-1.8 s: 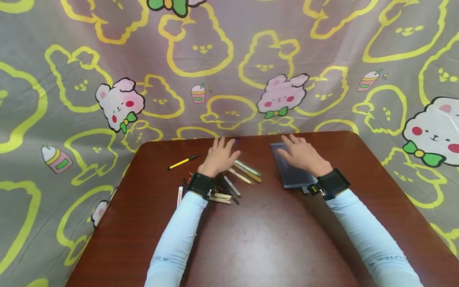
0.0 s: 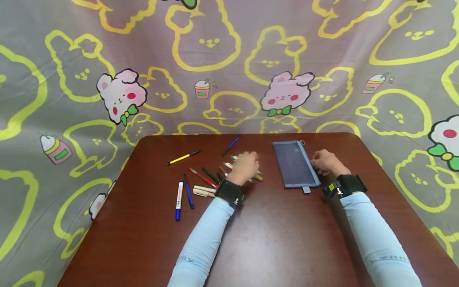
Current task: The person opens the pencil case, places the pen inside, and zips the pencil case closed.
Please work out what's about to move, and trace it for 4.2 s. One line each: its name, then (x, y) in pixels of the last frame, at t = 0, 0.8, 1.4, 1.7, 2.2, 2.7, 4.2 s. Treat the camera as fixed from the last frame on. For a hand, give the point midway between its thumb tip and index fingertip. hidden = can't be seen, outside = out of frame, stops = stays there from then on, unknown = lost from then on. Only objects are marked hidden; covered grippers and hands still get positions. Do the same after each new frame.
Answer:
pale green pen: (235, 158) (253, 168) (253, 168) (252, 167) (252, 161) (254, 154) (260, 157)
left hand: (257, 161) (249, 164) (247, 166) (247, 165) (246, 163) (248, 156) (264, 154)
right hand: (312, 163) (313, 169) (312, 168) (312, 169) (312, 160) (317, 155) (299, 152)

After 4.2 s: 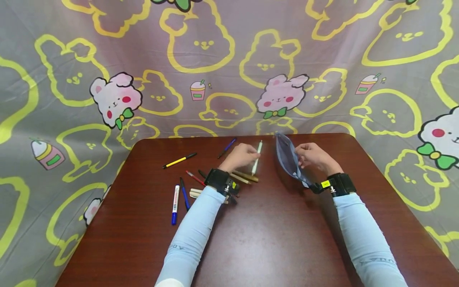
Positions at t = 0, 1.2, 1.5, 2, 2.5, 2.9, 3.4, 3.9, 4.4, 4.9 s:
pale green pen: (257, 158) (274, 157) (276, 156) hidden hidden hidden hidden hidden hidden hidden
olive tan pen: (245, 175) (245, 175) (245, 175) (245, 175) (245, 175) (245, 175) (245, 175) (245, 175) (254, 173) (255, 168)
left hand: (260, 155) (275, 153) (278, 154) (278, 155) (273, 152) (255, 154) (247, 167) stops

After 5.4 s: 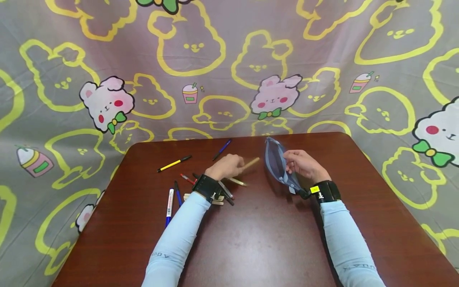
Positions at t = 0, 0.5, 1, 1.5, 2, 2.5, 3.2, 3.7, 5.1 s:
olive tan pen: (247, 166) (252, 166) (257, 164) (265, 160) hidden hidden hidden hidden hidden
left hand: (244, 171) (252, 168) (259, 164) (268, 161) (271, 159) (268, 160) (257, 162) (247, 166) (233, 182)

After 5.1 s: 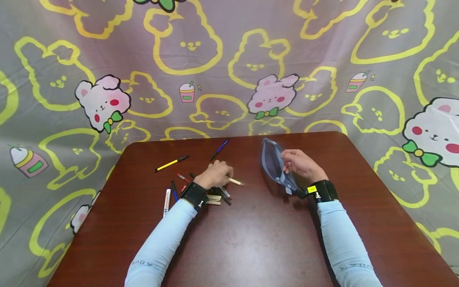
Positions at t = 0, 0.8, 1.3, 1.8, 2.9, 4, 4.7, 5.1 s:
cream pen with pointed tip: (232, 180) (233, 179) (239, 167) (242, 165) (255, 166) (273, 161) hidden hidden
left hand: (231, 181) (232, 179) (239, 169) (244, 167) (256, 160) (270, 155) (267, 155) (265, 157)

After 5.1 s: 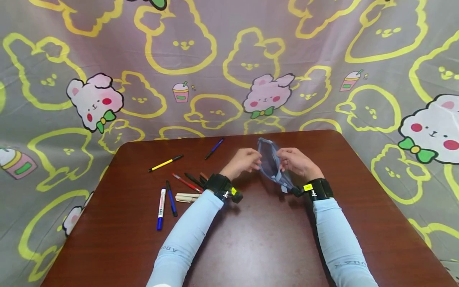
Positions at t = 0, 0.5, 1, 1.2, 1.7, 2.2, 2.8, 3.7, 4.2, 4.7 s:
gray translucent pen: (218, 189) (218, 189) (218, 189) (218, 189) (218, 189) (218, 189) (220, 188) (225, 177) (234, 173) (248, 170)
left hand: (260, 156) (248, 159) (241, 165) (237, 166) (224, 177) (216, 183) (213, 184) (220, 175) (230, 171) (244, 167)

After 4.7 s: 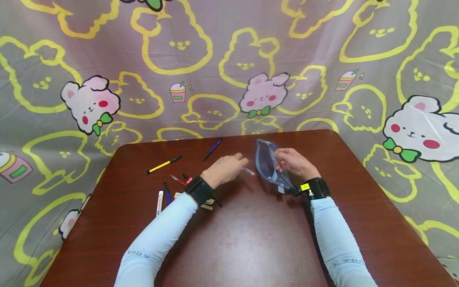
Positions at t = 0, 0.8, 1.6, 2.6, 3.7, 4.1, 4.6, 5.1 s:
left hand: (243, 168) (259, 163) (265, 159) (248, 162) (222, 174) (212, 180) (208, 187) (207, 189)

